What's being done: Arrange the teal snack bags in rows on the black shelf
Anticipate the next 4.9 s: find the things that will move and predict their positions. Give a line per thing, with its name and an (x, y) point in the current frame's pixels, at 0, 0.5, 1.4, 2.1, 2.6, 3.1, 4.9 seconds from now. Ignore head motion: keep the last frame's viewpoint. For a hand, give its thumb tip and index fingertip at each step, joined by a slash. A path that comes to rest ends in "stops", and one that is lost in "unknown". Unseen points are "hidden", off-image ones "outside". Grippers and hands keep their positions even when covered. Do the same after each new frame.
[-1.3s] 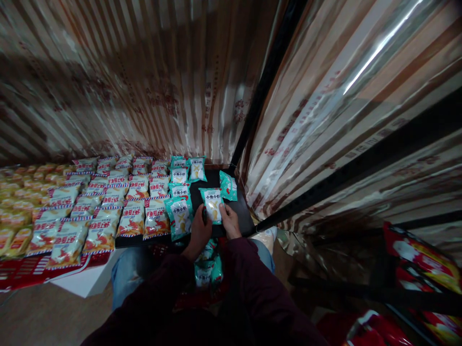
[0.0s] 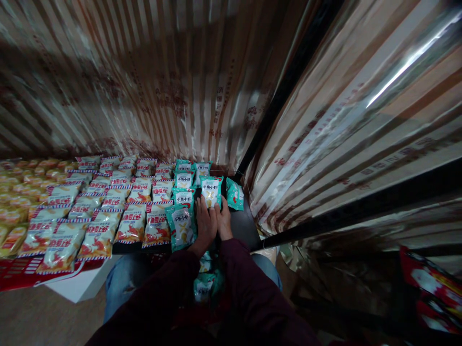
teal snack bag: (211, 193) (208, 187) (205, 185) (203, 186) (203, 187) (204, 187) (203, 191)
left hand: (212, 208)/(204, 199) (210, 207)/(203, 196) (210, 204)/(209, 195) (208, 203)/(205, 195) (210, 203)/(206, 192) (208, 199)/(204, 189) unknown
right hand: (217, 203)/(218, 196) (215, 197)/(216, 190) (210, 195)/(213, 185) (208, 195)/(211, 186) (208, 195)/(214, 185) (208, 195)/(212, 186) (213, 275)/(203, 265)

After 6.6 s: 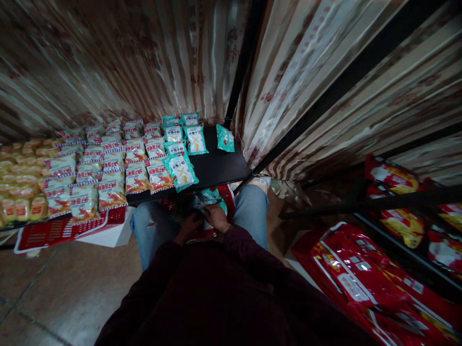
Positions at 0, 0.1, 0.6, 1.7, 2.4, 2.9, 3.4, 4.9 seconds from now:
teal snack bag: (203, 207) (203, 208) (205, 211) (207, 215) (208, 212) (210, 211) (207, 211) (213, 207)
left hand: (202, 221)/(202, 215) (203, 224)/(203, 216) (208, 227)/(205, 219) (205, 218)/(204, 216) (204, 205)/(204, 205) (208, 203)/(206, 202) (200, 200)/(202, 204) (202, 212)/(203, 207)
right hand: (205, 213)/(203, 209) (205, 212)/(203, 210) (213, 213)/(205, 206) (210, 202)/(208, 204) (214, 199)/(213, 208) unknown

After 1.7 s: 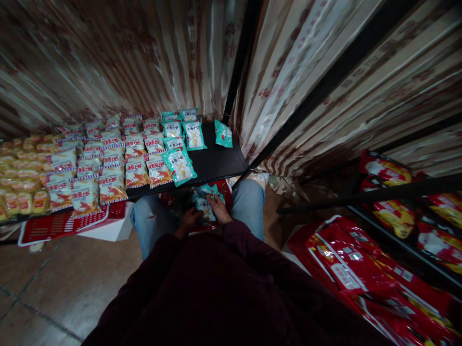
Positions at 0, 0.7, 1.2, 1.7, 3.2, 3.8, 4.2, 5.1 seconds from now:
teal snack bag: (205, 209) (206, 206) (208, 204) (205, 204) (210, 200) (212, 201) (210, 201) (206, 200)
left hand: (204, 211)/(203, 210) (202, 198)/(202, 199) (206, 196)/(205, 196) (198, 193)/(200, 198) (200, 205)/(201, 201) (208, 203)/(208, 199) (212, 202)/(212, 201) (206, 199)/(206, 194)

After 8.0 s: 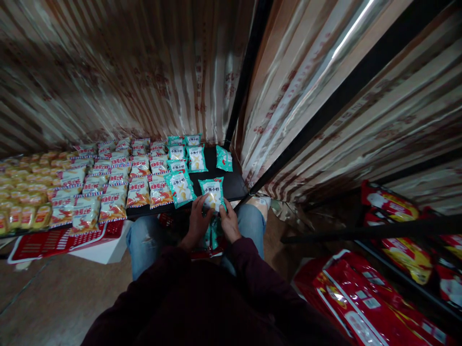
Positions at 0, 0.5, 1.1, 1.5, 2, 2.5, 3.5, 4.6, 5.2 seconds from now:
teal snack bag: (212, 195) (210, 186) (206, 174) (203, 170) (201, 168) stops
left hand: (210, 210)/(208, 196) (207, 201)/(206, 187) (206, 192)/(205, 180) (204, 187)/(204, 175) (204, 187)/(201, 175) (204, 187)/(202, 174) (205, 185)/(202, 174) (212, 210)/(214, 199) (205, 226)/(208, 216)
right hand: (221, 205)/(220, 198) (219, 194)/(218, 187) (214, 181)/(212, 176) (211, 176)/(210, 172) (210, 177)/(208, 173) (209, 177)/(210, 169) (206, 170)/(209, 163) (215, 200)/(207, 193) (206, 220)/(201, 211)

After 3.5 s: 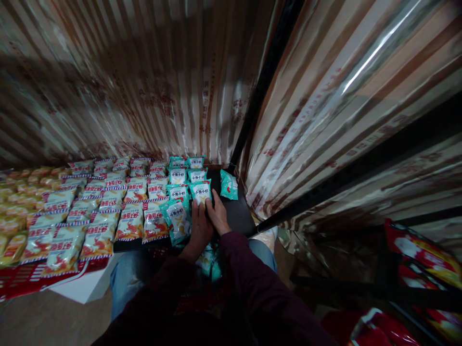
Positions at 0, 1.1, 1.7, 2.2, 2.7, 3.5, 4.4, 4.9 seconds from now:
teal snack bag: hidden hidden hidden hidden (188, 275) (188, 273) (195, 271) (199, 272)
left hand: (206, 217)/(203, 203) (213, 249)/(215, 234) (203, 268)/(207, 254) unknown
right hand: (208, 199)/(211, 190) (217, 236)/(208, 226) (205, 261)/(200, 248) (199, 273)/(196, 269) (196, 270)/(196, 253) (193, 268)/(193, 259) (202, 261)/(201, 260) (209, 262)/(205, 265)

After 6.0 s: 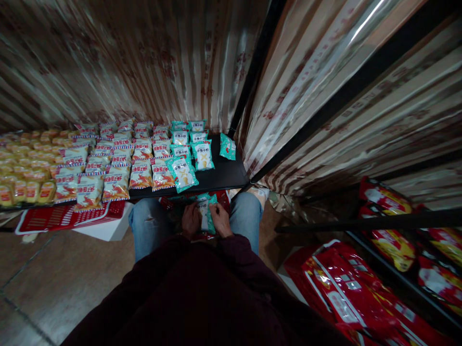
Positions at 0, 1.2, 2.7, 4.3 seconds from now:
left hand: (196, 208)/(200, 204) (207, 214)/(205, 209) (199, 209)/(204, 207) (197, 213)/(198, 207)

